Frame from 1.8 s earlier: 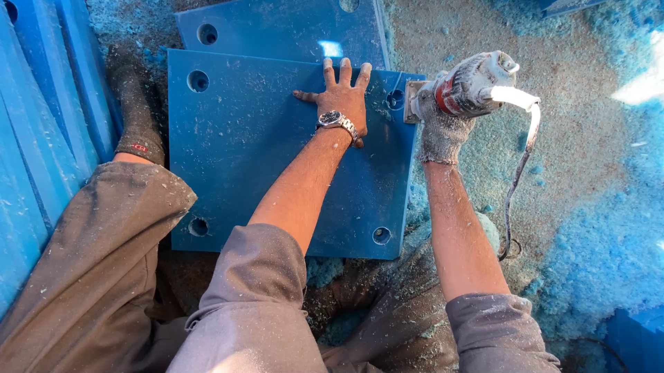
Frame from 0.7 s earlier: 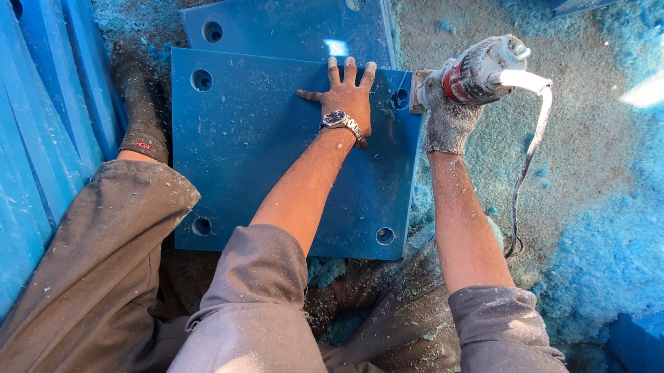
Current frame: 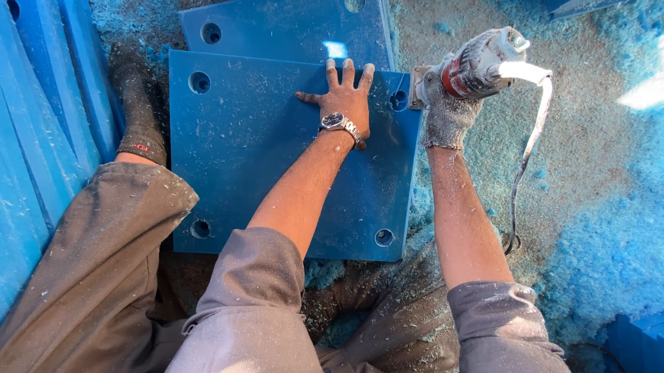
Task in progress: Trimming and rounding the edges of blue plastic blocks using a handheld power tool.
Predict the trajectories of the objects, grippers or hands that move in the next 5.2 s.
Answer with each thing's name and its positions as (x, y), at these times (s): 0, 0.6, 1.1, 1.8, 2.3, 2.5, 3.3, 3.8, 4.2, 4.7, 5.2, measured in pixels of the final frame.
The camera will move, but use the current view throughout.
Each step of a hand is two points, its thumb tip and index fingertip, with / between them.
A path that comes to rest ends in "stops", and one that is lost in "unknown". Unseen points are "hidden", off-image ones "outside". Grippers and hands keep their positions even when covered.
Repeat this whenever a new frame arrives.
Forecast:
handheld electric trim router: (472, 70) (473, 64) (475, 58) (475, 54) (477, 54) (471, 79) (474, 62) (522, 130) (541, 215) (567, 230) (558, 256)
blue plastic plate with corner holes: (294, 159) (295, 160) (295, 161) (293, 160) (294, 161) (292, 162) (292, 160) (291, 166) (291, 176) (327, 145) (330, 141)
left hand: (366, 140)/(372, 65) (365, 144)/(374, 66) (366, 144)/(373, 67) (366, 144)/(372, 67) (366, 146)/(373, 66) (364, 140)/(372, 68) (364, 144)/(372, 65) (367, 155)/(376, 92) (426, 165)/(406, 119) (436, 191)/(452, 149) (392, 250)/(424, 217)
right hand: (429, 78)/(460, 62) (430, 71)/(463, 59) (432, 68)/(467, 55) (431, 65)/(467, 52) (432, 63)/(463, 46) (427, 87)/(457, 69) (431, 68)/(453, 54) (494, 117)/(499, 119) (544, 213)/(536, 186) (578, 229)/(568, 208) (558, 255)/(559, 227)

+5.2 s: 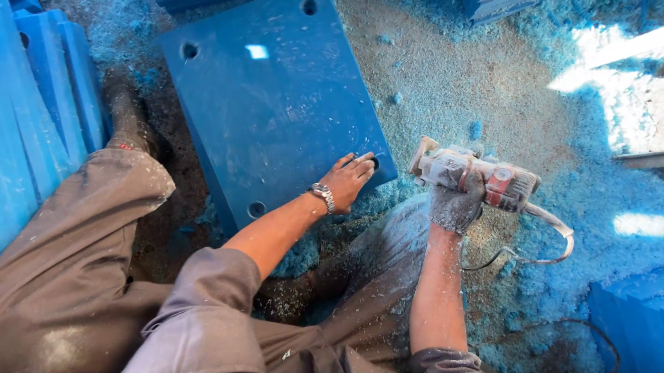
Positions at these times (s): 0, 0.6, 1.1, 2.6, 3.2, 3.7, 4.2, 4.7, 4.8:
handheld electric trim router: (477, 176) (401, 197) (383, 207) (381, 197) (385, 197) (389, 195) (389, 190) stops
blue plastic plate with corner holes: (280, 107) (278, 94) (274, 98) (270, 93) (268, 95) stops
left hand: (348, 204)/(372, 170) (320, 207)/(346, 183) (339, 221)/(340, 178) (356, 213)/(352, 178) (356, 214)/(346, 175) (354, 208)/(337, 178) stops
right hand: (474, 172)/(477, 153) (378, 201)/(402, 180) (358, 202)/(379, 187) (357, 194)/(366, 194) (371, 190)/(371, 190) (375, 196)/(376, 183) (365, 196)/(373, 183) (362, 193)/(374, 179) (361, 191)/(373, 177)

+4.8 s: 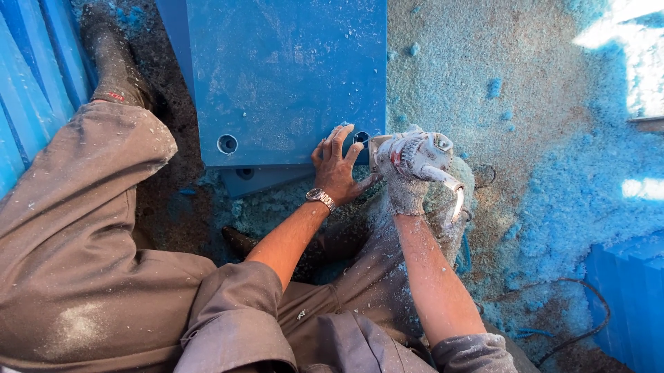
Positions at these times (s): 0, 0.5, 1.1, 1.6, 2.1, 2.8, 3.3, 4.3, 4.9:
handheld electric trim router: (414, 154) (416, 147) (417, 138) (418, 131) (419, 123) (418, 115) (420, 108) (422, 93) (421, 86)
right hand: (384, 160)/(398, 146) (383, 152)/(401, 138) (380, 143)/(408, 123) (381, 134)/(404, 116) (382, 128)/(404, 111) (381, 121)/(406, 102) (383, 113)/(406, 95) (384, 101)/(408, 86) (383, 92)/(409, 76)

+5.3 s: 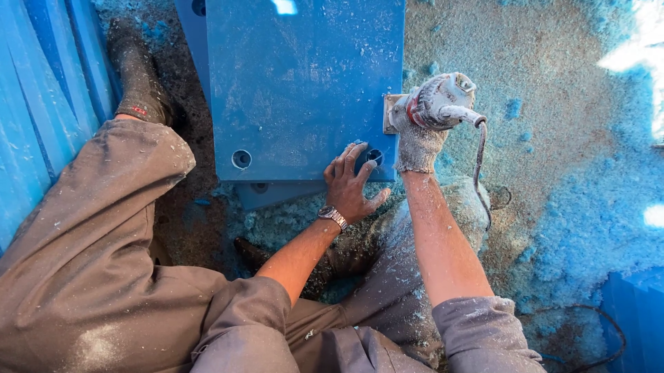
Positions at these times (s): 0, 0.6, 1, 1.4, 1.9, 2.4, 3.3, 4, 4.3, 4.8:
handheld electric trim router: (434, 104) (434, 94) (435, 88) (437, 82) (438, 76) (439, 67) (438, 54) (440, 44) (441, 39) (441, 32)
right hand: (397, 113)/(421, 97) (396, 101)/(422, 84) (396, 96)/(424, 81) (399, 90)/(426, 77) (398, 85)/(425, 68) (400, 78)/(431, 64) (401, 63)/(428, 47) (401, 53)/(429, 38) (402, 49)/(430, 35) (404, 43)/(435, 30)

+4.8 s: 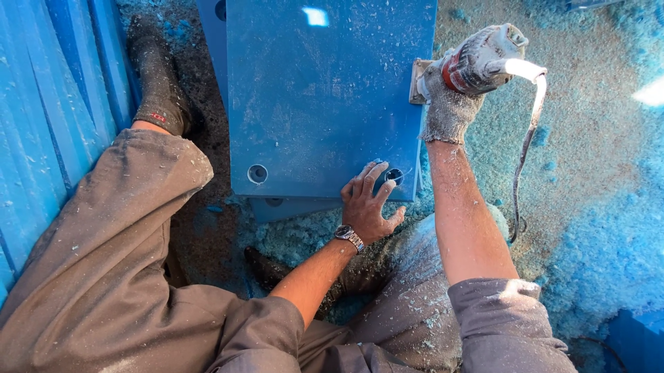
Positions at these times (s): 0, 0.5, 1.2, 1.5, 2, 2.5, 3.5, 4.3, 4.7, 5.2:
handheld electric trim router: (472, 63) (473, 55) (474, 45) (474, 40) (466, 69) (441, 163) (439, 158) (444, 151) (444, 147) (446, 144)
blue plastic plate with corner holes: (328, 80) (327, 80) (328, 79) (327, 81) (323, 90) (314, 138) (315, 134) stops
left hand: (400, 210)/(392, 184) (400, 208)/(392, 184) (400, 208)/(392, 184) (400, 208)/(392, 184) (390, 220)/(389, 197) (353, 274)/(357, 249) (371, 108)/(393, 33) stops
right hand: (432, 72)/(465, 60) (431, 65)/(463, 52) (431, 57)/(465, 43) (430, 50)/(458, 38) (426, 78)/(458, 62) (405, 164)/(429, 148) (404, 158)/(423, 145) (406, 151)/(426, 137) (406, 147)/(428, 132) (405, 146)/(427, 131)

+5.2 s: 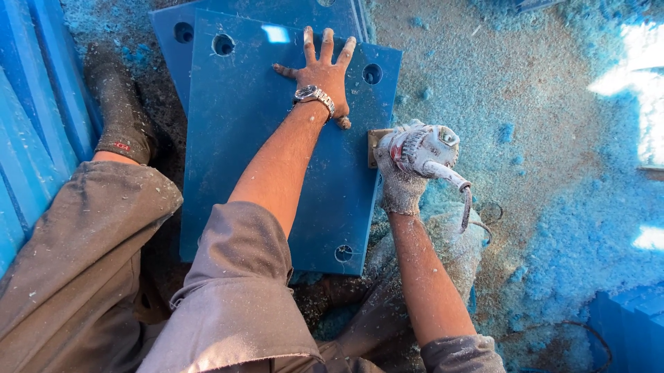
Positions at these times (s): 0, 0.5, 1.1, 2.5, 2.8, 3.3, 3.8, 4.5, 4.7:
handheld electric trim router: (417, 148) (419, 144) (420, 136) (425, 118) (426, 115) (428, 107) (430, 101) (434, 91) (434, 88)
right hand: (377, 153)/(398, 136) (379, 146)/(402, 128) (380, 141)/(408, 120) (383, 125)/(410, 104) (383, 121)/(410, 101) (385, 115)/(412, 94) (388, 108)/(416, 90) (388, 102)/(418, 82) (390, 99)/(420, 79)

